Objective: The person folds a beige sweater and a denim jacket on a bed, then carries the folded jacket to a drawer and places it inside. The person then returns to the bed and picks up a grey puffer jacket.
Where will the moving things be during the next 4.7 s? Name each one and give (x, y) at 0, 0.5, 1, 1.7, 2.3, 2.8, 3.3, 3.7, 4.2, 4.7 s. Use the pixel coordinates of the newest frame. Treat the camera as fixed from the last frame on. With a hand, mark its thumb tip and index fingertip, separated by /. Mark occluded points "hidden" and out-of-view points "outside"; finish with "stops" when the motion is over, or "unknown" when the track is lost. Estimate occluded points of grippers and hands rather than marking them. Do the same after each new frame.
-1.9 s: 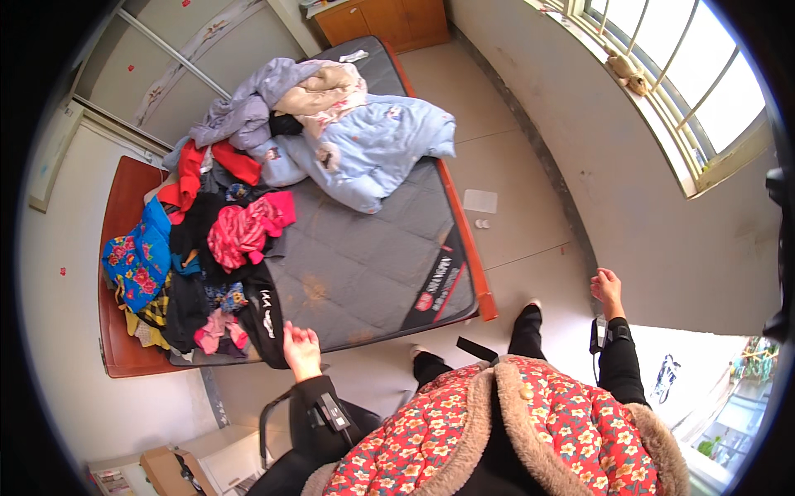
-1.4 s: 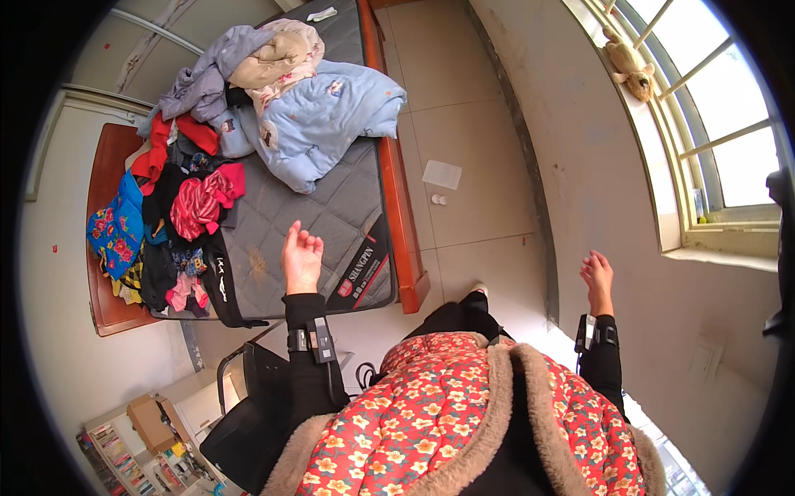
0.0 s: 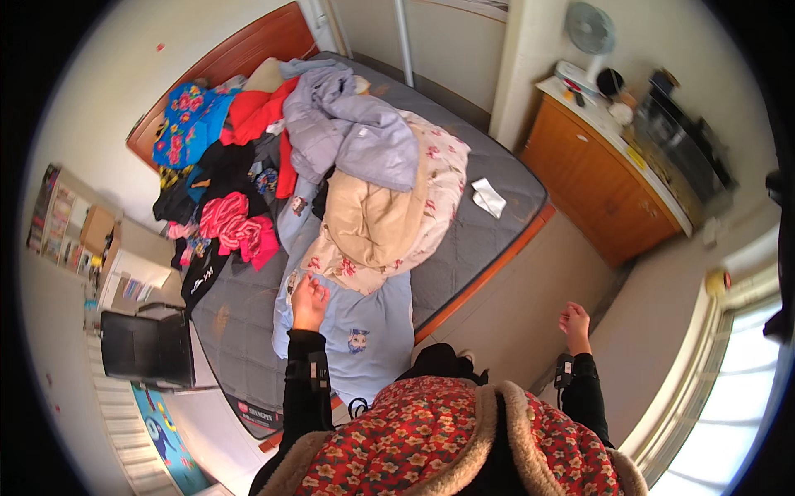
lavender puffer jacket: (348, 130) (348, 130) (330, 129) (287, 236) (296, 243) stops
grey hooded puffer jacket: (302, 67) (302, 67) (302, 67) (302, 67) (302, 67) (302, 67) (302, 67) (296, 72) (316, 69) (378, 66)
left hand: (305, 274)/(310, 274) (365, 203)/(371, 209) (300, 166)/(304, 167) (306, 289)/(303, 289) (333, 198)/(322, 210) (333, 185)/(307, 194) (354, 224)/(339, 236) (359, 218)/(351, 228) (350, 207)/(341, 219) (348, 171)/(336, 174)
right hand: (567, 306)/(564, 302) (549, 245)/(548, 248) (585, 240)/(584, 243) (567, 165)/(564, 168) (534, 101)/(530, 101) (364, 67)/(361, 66) (320, 72)/(316, 68) (306, 75)/(303, 75) (326, 75)/(323, 74) (397, 37)/(394, 35)

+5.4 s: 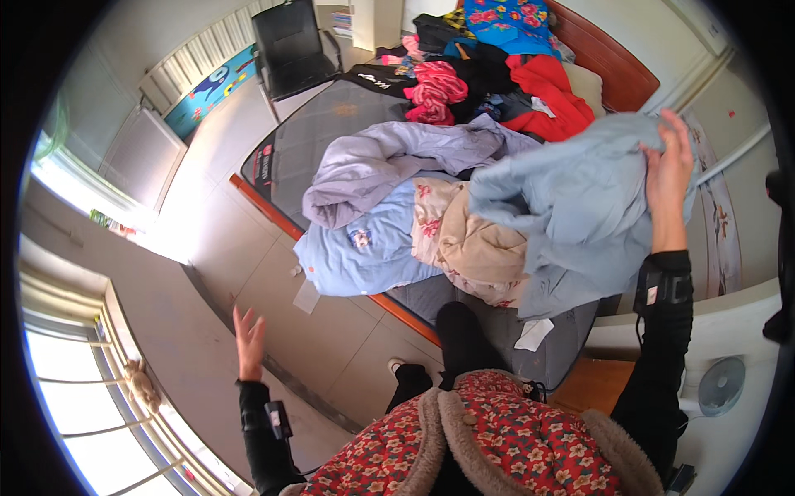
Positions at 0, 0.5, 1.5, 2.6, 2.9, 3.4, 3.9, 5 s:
grey hooded puffer jacket: (581, 205) (413, 129) (255, 145) (339, 124) (346, 126) (346, 126) (346, 126) (340, 129)
left hand: (260, 321)/(236, 306) (295, 252)/(244, 233) (120, 154)/(123, 141) (271, 63)/(288, 44) (256, 105)/(270, 96) (266, 104)/(274, 105) (281, 106)/(281, 113) (289, 93)/(293, 98)
right hand: (667, 127)/(664, 112) outside (263, 59)/(269, 52) (389, 126)/(406, 132) (310, 262)/(316, 267) (243, 175)/(248, 180) (264, 167)/(269, 179) (277, 167)/(275, 173)

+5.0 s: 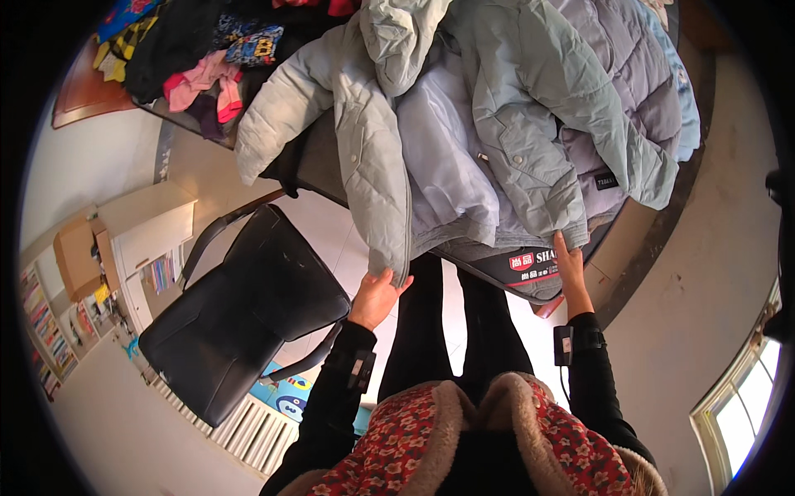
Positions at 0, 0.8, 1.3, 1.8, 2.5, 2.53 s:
grey hooded puffer jacket: (453, 124) (447, 132) (472, 122) (488, 43) (475, 109) (477, 114)
left hand: (388, 270)/(392, 257) (378, 254)/(382, 257) (434, 107)/(388, 96) outside (421, 198)/(400, 178) (419, 197)/(401, 179)
right hand: (558, 232)/(555, 236) (528, 287)/(525, 284) (618, 165)/(596, 163) (698, 111)/(705, 109) (523, 222)/(545, 192) (523, 222)/(546, 192)

